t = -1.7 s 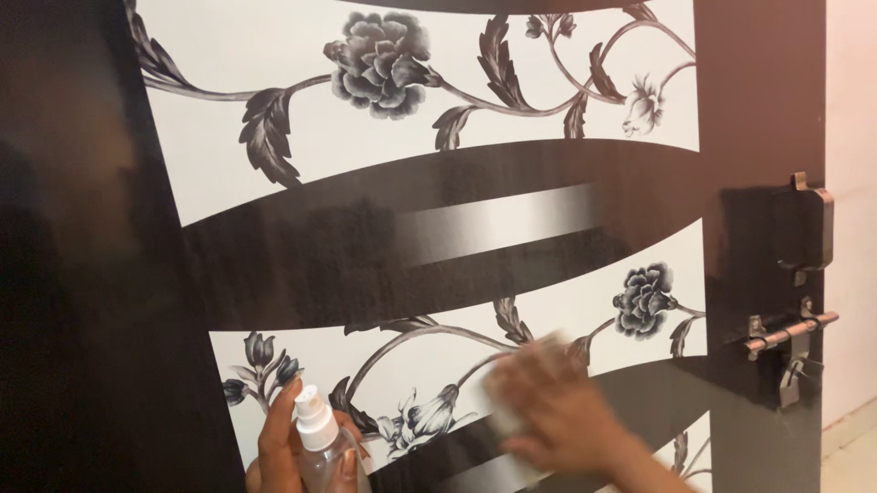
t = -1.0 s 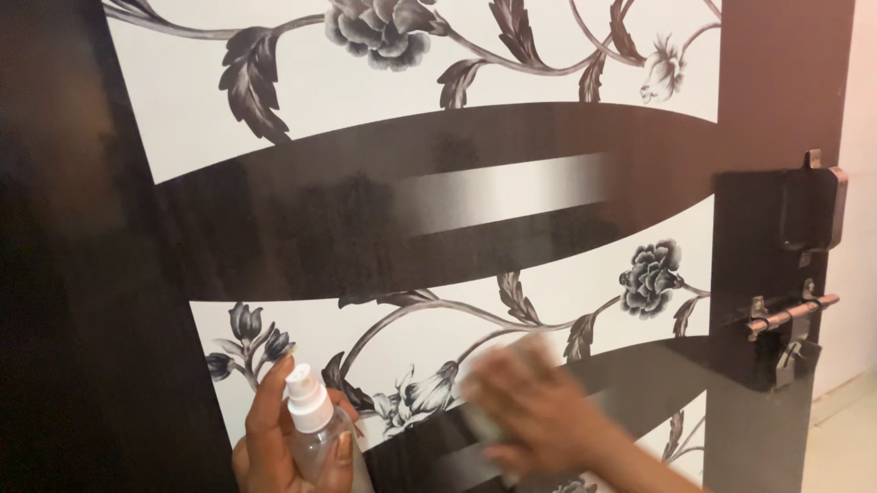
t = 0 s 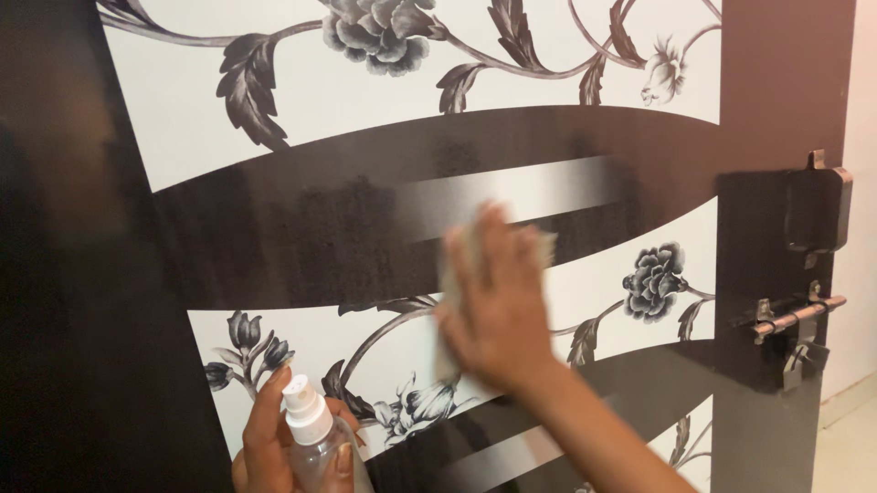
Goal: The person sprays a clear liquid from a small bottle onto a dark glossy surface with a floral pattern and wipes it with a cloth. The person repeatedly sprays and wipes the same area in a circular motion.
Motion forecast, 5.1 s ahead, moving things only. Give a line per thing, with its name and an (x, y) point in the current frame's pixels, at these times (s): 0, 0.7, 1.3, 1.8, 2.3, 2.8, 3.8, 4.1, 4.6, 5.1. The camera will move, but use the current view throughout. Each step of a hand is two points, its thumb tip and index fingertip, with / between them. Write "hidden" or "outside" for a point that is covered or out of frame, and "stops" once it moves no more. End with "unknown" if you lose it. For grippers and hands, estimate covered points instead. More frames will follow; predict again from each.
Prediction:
small clear spray bottle with white nozzle: (323, 455) (320, 455) (310, 458) (318, 460) (304, 465) (304, 450) (520, 244) (568, 245) (558, 244) (559, 247)
folded beige cloth: (491, 294) (494, 319) (539, 293) (409, 321) (378, 391) (380, 381) (378, 402) (387, 359) (273, 432) (376, 437)
left hand: (337, 423)/(288, 362) (336, 423)/(287, 361) (334, 420)/(288, 359) (334, 427)/(294, 357) (323, 438)/(270, 376) (321, 430)/(276, 346) (375, 405)/(361, 358) (423, 337)/(411, 273) (365, 452)/(352, 356) (447, 461)/(455, 377)
right hand: (447, 307)/(464, 237) (456, 332)/(463, 271) (513, 286)/(528, 221) (373, 342)/(365, 270) (342, 438)/(309, 366) (344, 419)/(353, 318) (488, 285)/(529, 201) (534, 272)/(559, 204) (527, 271)/(553, 201) (529, 272)/(553, 201)

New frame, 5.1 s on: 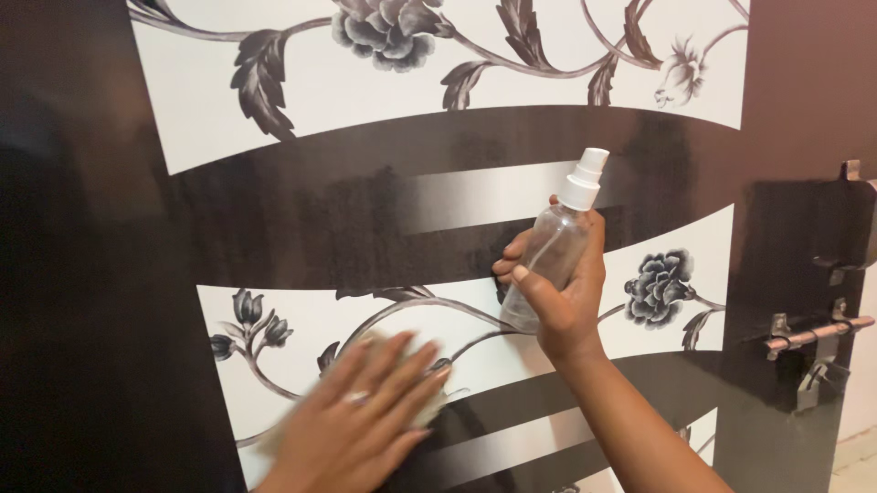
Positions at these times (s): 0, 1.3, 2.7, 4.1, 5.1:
folded beige cloth: (363, 407) (386, 368) (383, 362) (222, 416) (227, 311)
left hand: (427, 437)/(442, 360) (453, 382)/(450, 306) (448, 362)/(428, 283) (281, 399)/(273, 331) (299, 308)/(239, 239)

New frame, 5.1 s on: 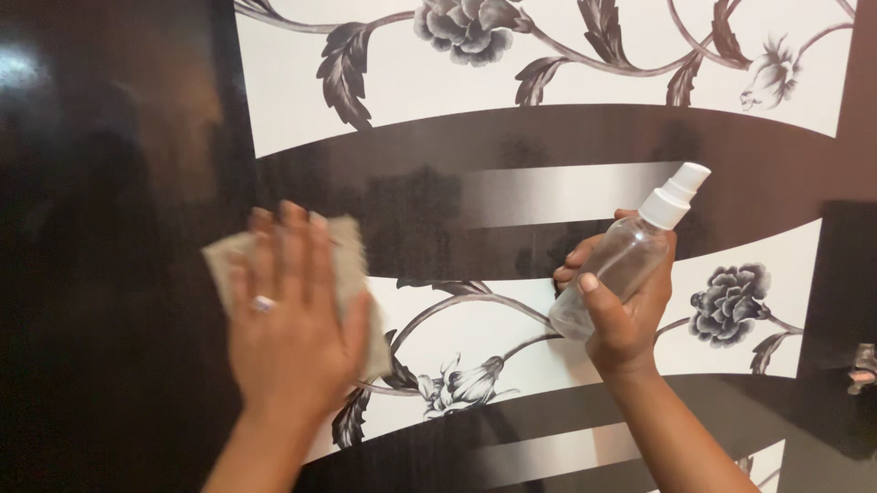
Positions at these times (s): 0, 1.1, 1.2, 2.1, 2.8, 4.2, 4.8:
folded beige cloth: (302, 299) (260, 424) (244, 357) (329, 273) (288, 370) (291, 365) (227, 435)
left hand: (365, 300)/(315, 233) (328, 387)/(253, 330) (304, 328)/(206, 288) (394, 262)/(328, 200) (372, 361)/(331, 296) (360, 363)/(324, 296) (314, 431)/(281, 359)

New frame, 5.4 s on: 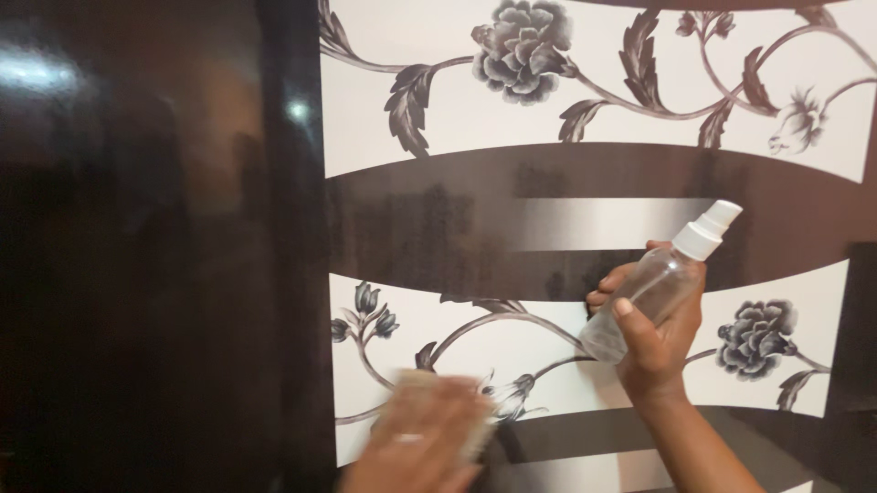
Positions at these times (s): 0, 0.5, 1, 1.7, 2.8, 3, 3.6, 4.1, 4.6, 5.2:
small clear spray bottle with white nozzle: (656, 285) (655, 288) (655, 288) (661, 291) (657, 293) (662, 289) (660, 296) (658, 292) (659, 288) (459, 361)
folded beige cloth: (432, 427) (468, 359) (406, 291) (371, 272) (367, 434) (317, 304) (314, 349) (468, 408) (443, 315) (452, 327)
left hand: (480, 467)/(488, 392) (531, 384)/(514, 309) (464, 298)/(440, 229) (438, 271)/(395, 204) (430, 457)/(404, 375) (389, 312)/(336, 242) (383, 363)/(350, 287) (522, 449)/(521, 364) (508, 323)/(487, 252) (499, 366)/(474, 297)
right hand: (621, 300)/(659, 243) (617, 304)/(656, 248) (618, 303)/(657, 246) (621, 302)/(664, 248) (619, 306)/(660, 254) (622, 305)/(662, 255) (621, 311)/(663, 253) (621, 310)/(657, 254) (628, 308)/(659, 254) (434, 402)/(466, 312)

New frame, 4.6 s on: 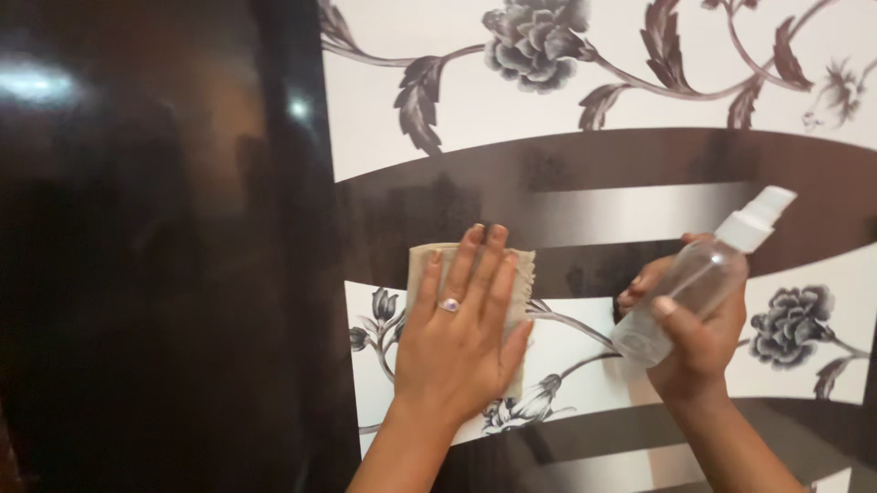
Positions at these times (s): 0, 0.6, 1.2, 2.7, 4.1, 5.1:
small clear spray bottle with white nozzle: (697, 281) (487, 362) (345, 369) (339, 387) stops
folded beige cloth: (469, 315) (479, 327) (465, 317) (497, 312) (646, 251) (613, 216)
left hand: (536, 321)/(512, 247) (530, 367)/(502, 295) (357, 335)/(296, 258) (354, 367)/(305, 284) (365, 373)/(318, 286) (364, 373)/(321, 292)
right hand: (666, 302)/(696, 244) (461, 404)/(491, 310) (430, 344)/(435, 281) (450, 354)/(448, 279) (587, 250)/(620, 178) (560, 210)/(592, 136)

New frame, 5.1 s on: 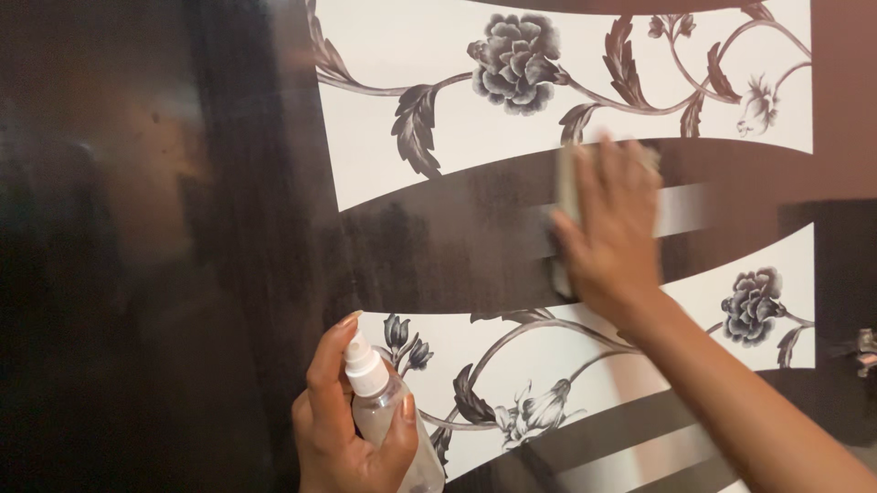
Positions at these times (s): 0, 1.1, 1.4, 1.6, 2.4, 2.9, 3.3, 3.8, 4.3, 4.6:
folded beige cloth: (606, 216) (537, 436) (619, 206) (478, 220) (494, 351) (544, 174) (548, 272) (420, 202) (709, 180) (404, 185)
left hand: (401, 399)/(351, 322) (398, 390)/(344, 319) (396, 394)/(348, 323) (393, 394)/(342, 321) (392, 397)/(341, 322) (394, 401)/(345, 326) (397, 401)/(345, 322) (398, 399)/(349, 321) (405, 399)/(353, 322) (398, 406)/(313, 318)
right hand: (557, 217)/(578, 148) outside/(463, 461) (566, 208)/(585, 140) (416, 273)/(403, 201) (461, 419)/(427, 372) (484, 196)/(480, 128) (516, 328)/(476, 292) (364, 256)/(337, 185) (673, 139)/(712, 102) (338, 244)/(322, 158)

